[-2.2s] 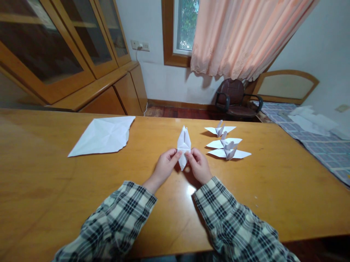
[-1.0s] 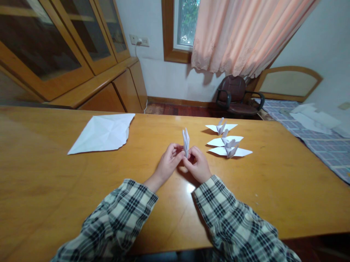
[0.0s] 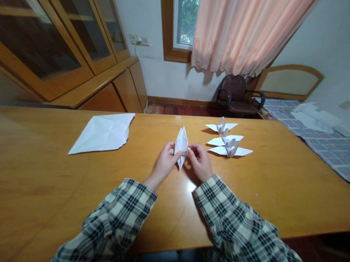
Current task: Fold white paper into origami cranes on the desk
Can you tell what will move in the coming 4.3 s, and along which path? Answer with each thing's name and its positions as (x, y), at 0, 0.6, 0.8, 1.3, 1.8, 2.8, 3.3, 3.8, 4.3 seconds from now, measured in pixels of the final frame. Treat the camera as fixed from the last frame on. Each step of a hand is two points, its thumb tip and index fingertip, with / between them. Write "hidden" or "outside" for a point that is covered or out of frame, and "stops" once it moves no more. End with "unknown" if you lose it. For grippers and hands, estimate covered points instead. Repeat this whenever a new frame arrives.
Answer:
left hand: (185, 152)/(178, 147) (187, 155)/(186, 149) (186, 152)/(186, 149) (184, 149)/(183, 146) (181, 147)/(183, 148) (186, 152)/(184, 148) (183, 150)/(184, 149) (183, 151)/(182, 157) (184, 152)/(183, 160)
right hand: (189, 149)/(187, 148) (189, 150)/(189, 147) (189, 150)/(189, 149) (187, 154)/(184, 154) (188, 155)/(185, 155) (188, 148)/(188, 156) (189, 147)/(191, 157) (188, 149)/(190, 158) (185, 151)/(185, 157)

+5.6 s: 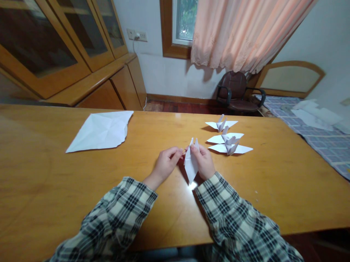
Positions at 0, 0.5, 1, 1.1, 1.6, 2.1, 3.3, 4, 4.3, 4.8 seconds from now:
left hand: (183, 150)/(181, 160) (182, 149)/(184, 147) (180, 150)/(181, 150) (180, 150)/(180, 150) (179, 149)/(181, 149) (181, 150)/(181, 150) (179, 149)/(182, 147) (180, 150)/(182, 150) stops
right hand: (191, 145)/(185, 150) (181, 152)/(178, 161) (182, 152)/(180, 159) (182, 152)/(179, 158) (183, 151)/(180, 153) (184, 151)/(182, 152) (183, 151)/(180, 154) (184, 149)/(181, 153) stops

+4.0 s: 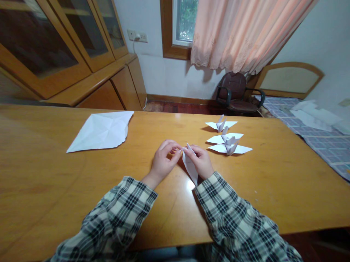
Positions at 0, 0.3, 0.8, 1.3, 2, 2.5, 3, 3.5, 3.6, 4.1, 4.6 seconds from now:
white origami crane: (190, 164) (190, 165) (190, 164) (191, 164) (190, 164) (190, 164) (186, 162) (185, 162) (184, 161) (187, 158) (186, 157)
left hand: (179, 151)/(181, 150) (182, 150)/(182, 150) (182, 149)/(181, 150) (182, 150)/(182, 151) (182, 150)/(181, 154) (181, 150)/(180, 155) (171, 144)/(175, 150) (175, 144)/(176, 150) (175, 143)/(175, 149) (184, 149)/(182, 150) (178, 145)/(176, 151)

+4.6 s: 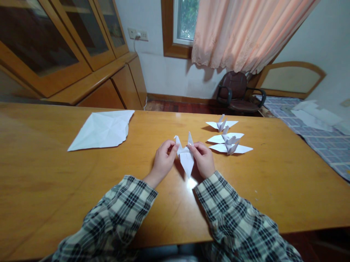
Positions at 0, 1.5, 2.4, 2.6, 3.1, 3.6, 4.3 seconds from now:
white origami crane: (186, 156) (186, 146) (182, 147) (185, 150) (184, 152) (186, 151) (190, 151)
left hand: (178, 144)/(177, 150) (180, 146)/(172, 143) (177, 142)/(175, 155) (179, 144)/(178, 156) (181, 145)/(179, 155) (181, 146)/(177, 156) (184, 148)/(180, 160)
right hand: (189, 145)/(188, 150) (194, 142)/(194, 145) (197, 144)/(188, 150) (193, 143)/(187, 145) (189, 145)/(191, 152) (199, 139)/(196, 148) (194, 141)/(190, 149)

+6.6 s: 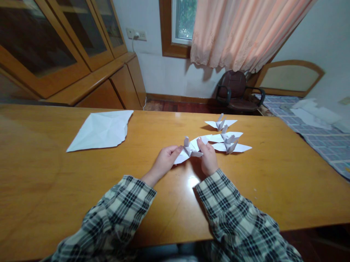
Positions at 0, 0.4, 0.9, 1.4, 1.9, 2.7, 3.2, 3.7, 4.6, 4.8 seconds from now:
white origami crane: (189, 149) (193, 147) (192, 147) (196, 142) (210, 150) (234, 160) (233, 157) (233, 152) stops
left hand: (184, 147)/(181, 158) (181, 145)/(178, 157) (179, 144)/(174, 158) (175, 140)/(171, 152) (167, 136)/(169, 149) (167, 136)/(169, 149) (168, 136)/(169, 149) (168, 136)/(169, 149) (160, 133)/(161, 143) (142, 131)/(139, 127)
right hand: (198, 138)/(198, 147) (203, 136)/(202, 146) (203, 137)/(202, 147) (212, 133)/(207, 147) (218, 139)/(216, 151) (240, 153)/(237, 165) (239, 151)/(236, 161) (238, 147)/(238, 155) unknown

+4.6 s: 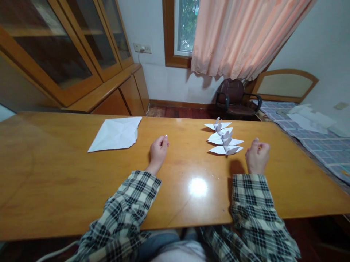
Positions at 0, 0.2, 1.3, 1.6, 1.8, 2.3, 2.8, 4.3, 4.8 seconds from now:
creased white paper sheet: (117, 134) (117, 134) (156, 123) (172, 139) (171, 144) (173, 148) (173, 145) (173, 147) (172, 149)
left hand: (166, 137)/(167, 145) (151, 135)/(148, 131) (154, 137)/(158, 133) (165, 151)/(171, 149) (165, 158)/(171, 156) (167, 162)/(172, 162) (165, 159)/(169, 156) (155, 151)/(147, 154) (168, 155)/(174, 147)

